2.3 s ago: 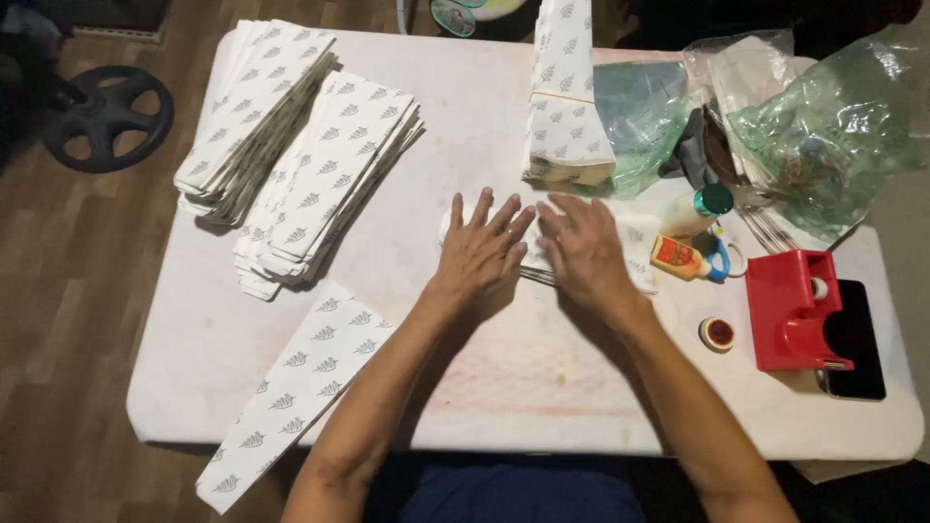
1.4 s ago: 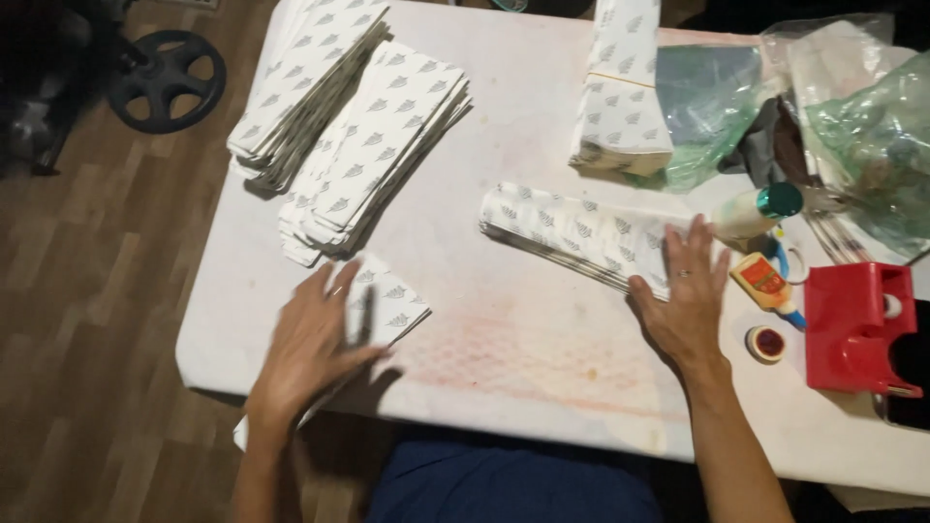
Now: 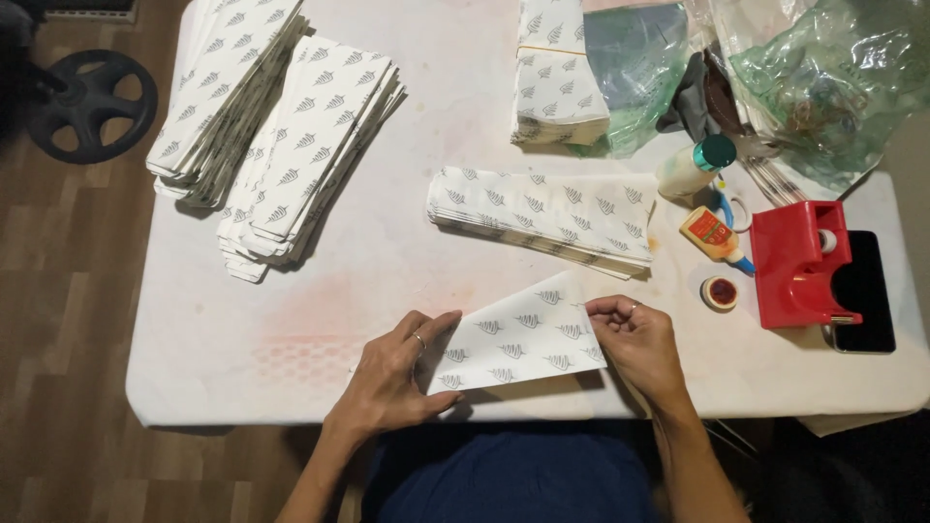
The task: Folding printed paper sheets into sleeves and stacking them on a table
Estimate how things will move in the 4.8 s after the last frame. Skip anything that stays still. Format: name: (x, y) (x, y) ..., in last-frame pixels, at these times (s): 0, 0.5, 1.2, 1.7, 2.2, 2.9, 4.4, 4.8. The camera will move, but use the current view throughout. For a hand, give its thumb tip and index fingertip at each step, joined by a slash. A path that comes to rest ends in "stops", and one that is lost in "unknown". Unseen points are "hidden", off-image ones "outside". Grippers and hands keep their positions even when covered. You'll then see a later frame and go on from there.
leaf-printed paper sleeve: (509, 341) (294, 333) (556, 318) (545, 328) (526, 332) (526, 332) hidden hidden
leaf-printed paper sleeve: hidden (549, 305) (585, 356) hidden hidden hidden hidden hidden
bunch of nested leaf-printed paper sleeves: (317, 134) (317, 134) (317, 134) (317, 134) (317, 134) (317, 134) (516, 343) (386, 377)
left hand: (456, 395)/(456, 313) (256, 409)/(214, 336) (488, 351)/(497, 286) (481, 376)/(505, 288) (504, 371)/(507, 297) (453, 307)/(431, 263) (455, 397)/(459, 311) (322, 445)/(315, 355)
right hand: (585, 319)/(583, 312) (651, 317)/(655, 310) (635, 320)/(629, 315) (580, 366)/(580, 298) (556, 374)/(542, 296) (604, 346)/(616, 285) (604, 329)/(607, 316) (624, 332)/(630, 315)

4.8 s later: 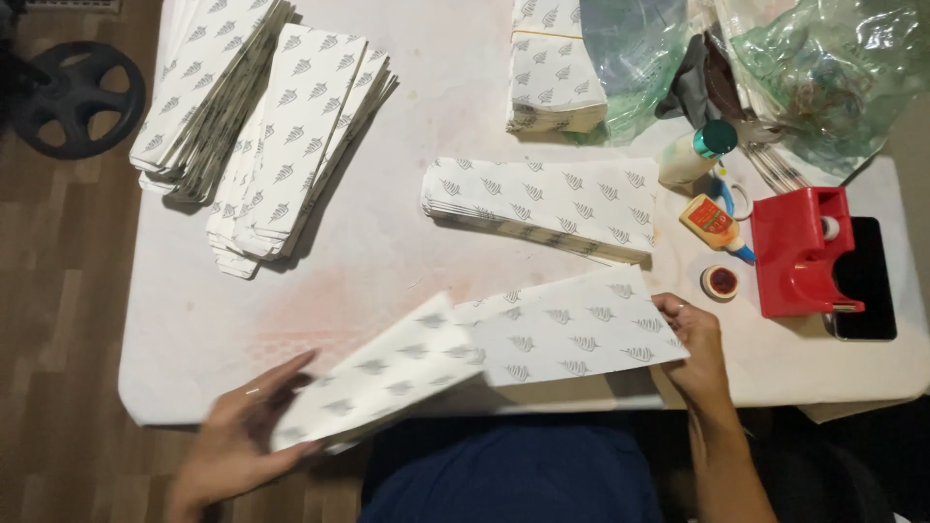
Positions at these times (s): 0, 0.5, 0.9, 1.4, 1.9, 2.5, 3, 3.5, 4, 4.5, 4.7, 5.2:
bunch of nested leaf-printed paper sleeves: (385, 375) (422, 366) (510, 375) (356, 389) (484, 377) (387, 381) (480, 383) (445, 390) (437, 380) (484, 383) (392, 384) (466, 383)
leaf-printed paper sleeve: (570, 328) (547, 311) (547, 311) hidden hidden hidden hidden hidden hidden hidden hidden hidden
leaf-printed paper sleeve: hidden hidden hidden (564, 333) (543, 298) hidden hidden hidden hidden hidden hidden hidden
leaf-printed paper sleeve: hidden hidden hidden hidden hidden (562, 332) (533, 297) (533, 297) hidden hidden hidden hidden
leaf-printed paper sleeve: hidden hidden hidden hidden hidden hidden hidden (584, 357) (542, 305) (542, 305) hidden hidden
leaf-printed paper sleeve: hidden hidden hidden hidden hidden hidden hidden hidden hidden (601, 357) (571, 336) (535, 309)
left hand: (322, 446)/(313, 355) (355, 444)/(353, 353) (446, 441)/(446, 341) (292, 470)/(283, 381) (410, 441)/(417, 348) (329, 457)/(324, 364) (403, 454)/(408, 360) (380, 456)/(382, 365) (371, 460)/(371, 366) (418, 452)/(424, 359) (323, 465)/(319, 379) (389, 458)/(391, 364)
right hand: (626, 326)/(631, 309) (667, 301)/(666, 298) (595, 356)/(594, 352) (641, 334)/(643, 318) (565, 370)/(567, 344) (635, 339)/(638, 321) (562, 369)/(560, 342) (608, 354)/(609, 338) (653, 320)/(645, 314) (597, 365)/(602, 337) (638, 343)/(646, 323) (576, 368)/(574, 347)

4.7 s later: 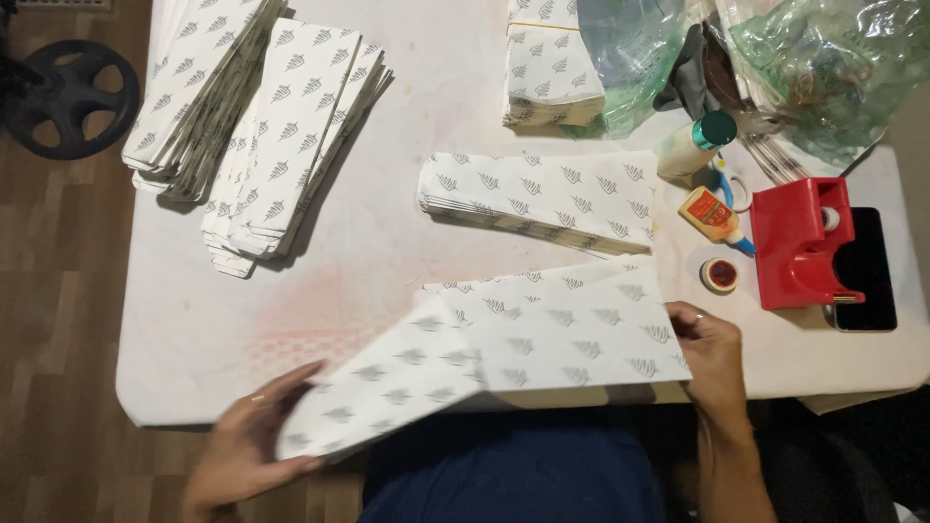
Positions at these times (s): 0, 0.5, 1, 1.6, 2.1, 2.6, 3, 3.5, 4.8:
bunch of nested leaf-printed paper sleeves: (389, 381) (463, 379) (464, 388) (420, 385) (494, 388) (275, 376) (484, 367) (508, 378) (534, 320)
leaf-printed paper sleeve: (567, 331) (529, 304) (529, 304) hidden hidden hidden hidden hidden hidden
leaf-printed paper sleeve: hidden hidden (582, 358) (531, 319) (531, 319) hidden hidden hidden hidden
leaf-printed paper sleeve: hidden hidden hidden hidden (599, 372) (546, 314) (546, 295) (546, 295) hidden
left hand: (321, 463)/(315, 377) (387, 455)/(387, 361) (397, 452)/(404, 363) (345, 470)/(347, 374) (419, 456)/(428, 363) (221, 484)/(185, 394) (413, 433)/(425, 341) (434, 441)/(447, 351) (523, 381)/(528, 287)
right hand: (636, 337)/(644, 317) (574, 363)/(571, 342) (599, 346)/(601, 334) (611, 330)/(604, 327) (588, 358)/(585, 342) (660, 308)/(655, 301) (593, 355)/(595, 315) (594, 344)/(591, 335) (553, 382)/(545, 279)

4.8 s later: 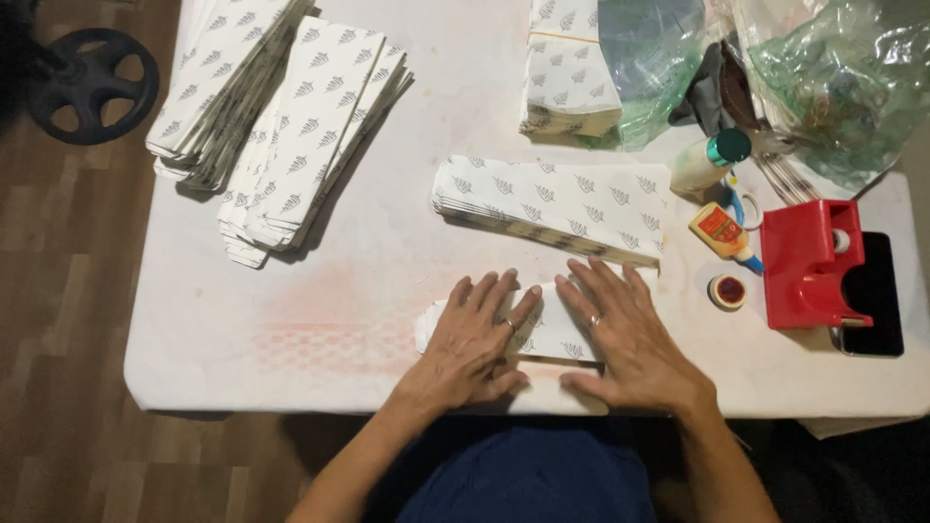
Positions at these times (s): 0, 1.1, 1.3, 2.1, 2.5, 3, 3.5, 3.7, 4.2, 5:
bunch of nested leaf-printed paper sleeves: (310, 123) (314, 113) (314, 113) (522, 327) (519, 348) (321, 366) (500, 373) (510, 377) (344, 372) (500, 380)
leaf-printed paper sleeve: hidden hidden hidden hidden hidden (555, 322) (541, 301) (541, 301) hidden hidden
leaf-printed paper sleeve: hidden hidden hidden hidden hidden hidden hidden hidden (562, 335) (544, 302)
left hand: (528, 385)/(537, 292) (344, 166)/(268, 111) (314, 171)/(256, 106) (443, 376)/(459, 298) (445, 409)/(461, 314) (253, 448)/(242, 346) (417, 429)/(428, 336) (438, 436)/(448, 339) (270, 456)/(265, 361) (423, 442)/(433, 345)
right hand: (557, 388)/(555, 285) (618, 347)/(629, 292) (625, 344)/(633, 294) (623, 328)/(612, 306) (616, 333)/(616, 318) (662, 322)/(660, 316) (579, 365)/(584, 340) (599, 358)/(598, 347) (656, 328)/(658, 317) (597, 356)/(596, 341)

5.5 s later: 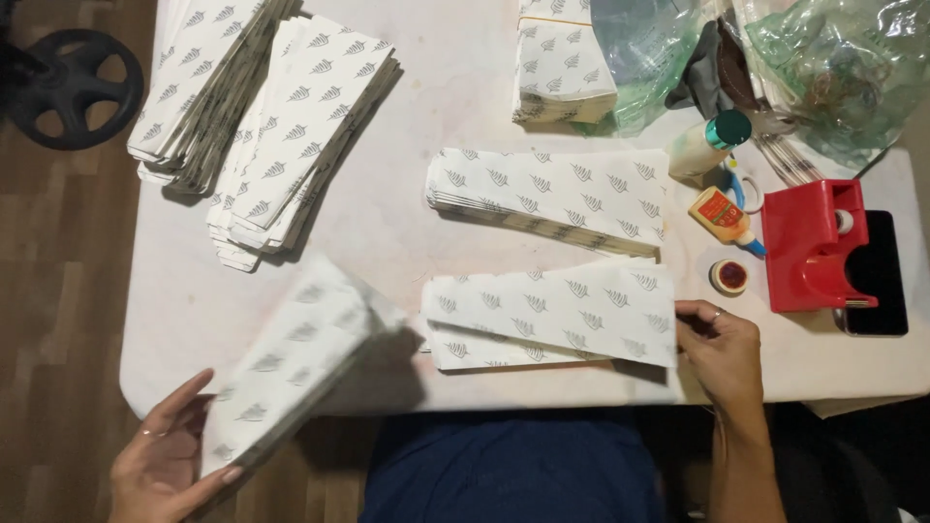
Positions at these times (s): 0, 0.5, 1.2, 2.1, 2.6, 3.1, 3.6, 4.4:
bunch of nested leaf-printed paper sleeves: (291, 370) (488, 369) (341, 381) (469, 391) (384, 350) (550, 309) (544, 318) (544, 318)
leaf-printed paper sleeve: (557, 308) (562, 290) hidden hidden hidden hidden hidden hidden
leaf-printed paper sleeve: hidden hidden (564, 310) (535, 295) hidden hidden hidden hidden
leaf-printed paper sleeve: hidden hidden hidden (600, 362) (566, 310) hidden hidden hidden
left hand: (243, 473)/(206, 377) (419, 448)/(423, 351) (280, 479)/(267, 387) (402, 465)/(411, 369) (312, 435)/(305, 336) (525, 356)/(542, 283) (494, 354)/(529, 266) (529, 342)/(525, 280)
right hand: (666, 320)/(666, 307) (570, 341)/(575, 326) (659, 331)/(669, 309) (616, 352)/(619, 332) (664, 307)/(656, 303) (688, 291)/(692, 291) (591, 356)/(557, 277) (622, 333)/(629, 278)

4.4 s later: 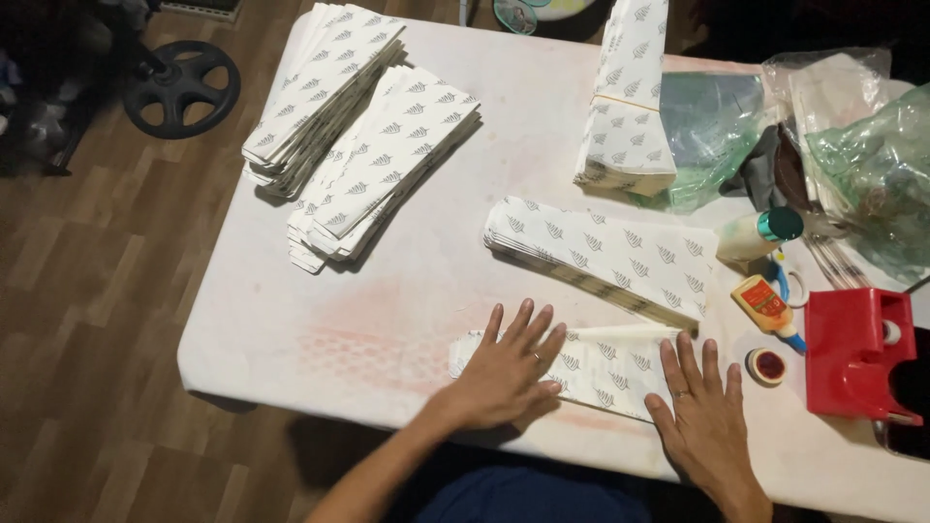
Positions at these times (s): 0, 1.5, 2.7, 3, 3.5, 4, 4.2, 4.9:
bunch of nested leaf-printed paper sleeves: (395, 151) (521, 345) (465, 370) (321, 322) (499, 369) (548, 408) (540, 407) (506, 403)
leaf-printed paper sleeve: hidden hidden (590, 379) (570, 366) (579, 335) (579, 335) (579, 335) hidden
leaf-printed paper sleeve: hidden hidden hidden hidden hidden hidden (635, 406) (588, 345)
left hand: (559, 387)/(564, 326) (475, 378)/(479, 309) (394, 401)/(416, 341) (301, 391)/(316, 326) (445, 441)/(457, 348) (491, 464)/(505, 364) (485, 458)/(496, 367) (447, 455)/(462, 365)
right hand: (651, 397)/(666, 343) (696, 338)/(650, 306) (639, 367)/(654, 335) (673, 360)/(693, 337) (687, 376)/(688, 366) (636, 398)/(629, 380) (641, 397)/(631, 375) (607, 412)/(611, 380)

